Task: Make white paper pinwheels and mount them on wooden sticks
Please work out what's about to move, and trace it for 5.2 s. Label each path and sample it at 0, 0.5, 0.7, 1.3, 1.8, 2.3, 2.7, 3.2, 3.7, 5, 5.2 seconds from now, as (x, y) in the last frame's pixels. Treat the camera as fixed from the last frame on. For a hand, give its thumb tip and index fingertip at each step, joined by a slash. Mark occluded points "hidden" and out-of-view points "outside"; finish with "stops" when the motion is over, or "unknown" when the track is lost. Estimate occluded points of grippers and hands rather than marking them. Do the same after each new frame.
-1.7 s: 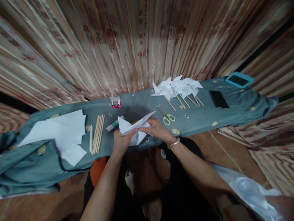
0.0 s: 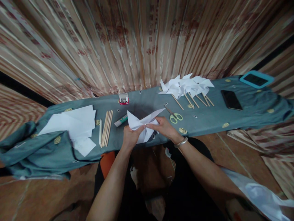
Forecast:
white paper pinwheel: (145, 125) (145, 125) (145, 125) (144, 125) (145, 125) (144, 124) (145, 122) (146, 124) (145, 124) (148, 120) (150, 120)
left hand: (145, 125)/(143, 124) (146, 126)/(143, 125) (145, 125)/(143, 125) (144, 125)/(143, 125) (145, 125)/(143, 126) (146, 125)/(144, 124) (145, 123)/(142, 121) (147, 124)/(144, 123) (146, 124)/(144, 123) (122, 122)/(126, 122) (113, 128)/(115, 124)
right hand: (146, 126)/(146, 124) (146, 127)/(145, 125) (145, 126)/(145, 124) (144, 126)/(144, 124) (145, 126)/(144, 124) (145, 125)/(144, 123) (147, 123)/(145, 121) (147, 124)/(146, 123) (146, 124)/(146, 124) (150, 121)/(150, 120) (152, 121)/(152, 119)

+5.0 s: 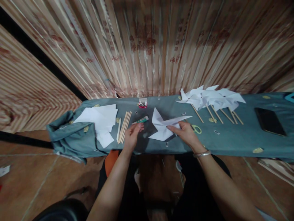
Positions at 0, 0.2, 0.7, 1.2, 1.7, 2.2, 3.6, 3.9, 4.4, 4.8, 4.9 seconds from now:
white paper pinwheel: (165, 126) (167, 127) (169, 127) (168, 127) (168, 127) (169, 129) (174, 136) (174, 136) (174, 136) (174, 130) (174, 128)
wooden stick: (127, 127) (127, 127) (127, 127) (128, 126) (129, 126) (138, 123) (166, 140) (166, 141) (166, 141) (163, 148) (163, 151)
left hand: (141, 124)/(143, 124) (131, 127)/(132, 124) (126, 129)/(128, 125) (127, 130)/(128, 126) (126, 130)/(128, 125) (135, 131)/(136, 129) (163, 145)/(160, 153) (163, 146)/(160, 153) (162, 146)/(157, 154) (162, 146)/(160, 151) (163, 146)/(161, 151)
right hand: (167, 127)/(166, 126) (169, 128)/(169, 126) (171, 128)/(170, 127) (170, 128)/(170, 127) (170, 129)/(170, 127) (172, 130)/(171, 130) (179, 136)/(178, 134) (180, 135)/(178, 135) (179, 137)/(179, 135) (178, 131)/(176, 130) (176, 129)/(175, 129)

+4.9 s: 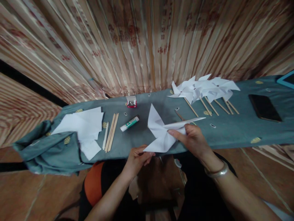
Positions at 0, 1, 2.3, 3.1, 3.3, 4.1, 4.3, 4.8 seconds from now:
white paper pinwheel: (165, 130) (157, 140) stops
wooden stick: (154, 159) (151, 177) (155, 173) (158, 173) (160, 174) (158, 174) (155, 174) (157, 175)
left hand: (155, 153)/(154, 157) (155, 171)/(156, 165) (158, 168)/(159, 166) (159, 171)/(164, 169) (162, 170)/(166, 169) (160, 171)/(165, 170) (156, 172)/(160, 168) (159, 175)/(161, 168)
right hand: (168, 132)/(167, 130) (155, 142)/(158, 140) (157, 142)/(157, 137) (156, 143)/(156, 137) (156, 144)/(155, 136) (157, 141)/(154, 137) unknown

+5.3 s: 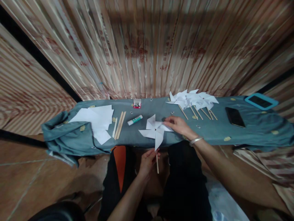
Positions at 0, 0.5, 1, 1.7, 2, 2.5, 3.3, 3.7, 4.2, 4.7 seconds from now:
white paper pinwheel: (155, 130) (155, 116) (153, 105) (156, 104) (157, 104) (168, 111) (164, 108) stops
wooden stick: (157, 152) (158, 140) (156, 125) (157, 124) (157, 123) (163, 130) (161, 126) stops
left hand: (159, 150)/(159, 149) (162, 139)/(160, 137) (159, 124)/(157, 123) (159, 125)/(156, 123) (160, 126)/(157, 125) (166, 133)/(163, 131) (164, 130)/(160, 129) stops
right hand: (163, 123)/(165, 123) (177, 116)/(176, 113) (165, 123)/(164, 127) (154, 136)/(156, 140) (162, 128)/(162, 132) (180, 112)/(180, 111) (173, 117)/(174, 120) (168, 119)/(169, 123) (164, 120)/(165, 125) (176, 115)/(175, 121)

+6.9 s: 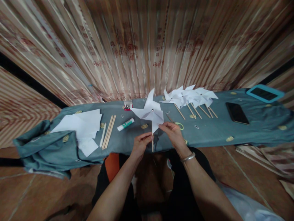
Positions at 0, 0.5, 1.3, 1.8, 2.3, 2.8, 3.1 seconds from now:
right hand: (158, 125)/(161, 130) (155, 127)/(159, 131) (171, 115)/(171, 113) (170, 116)/(171, 116) (169, 117)/(170, 120) (166, 120)/(167, 123) (164, 121)/(166, 125)

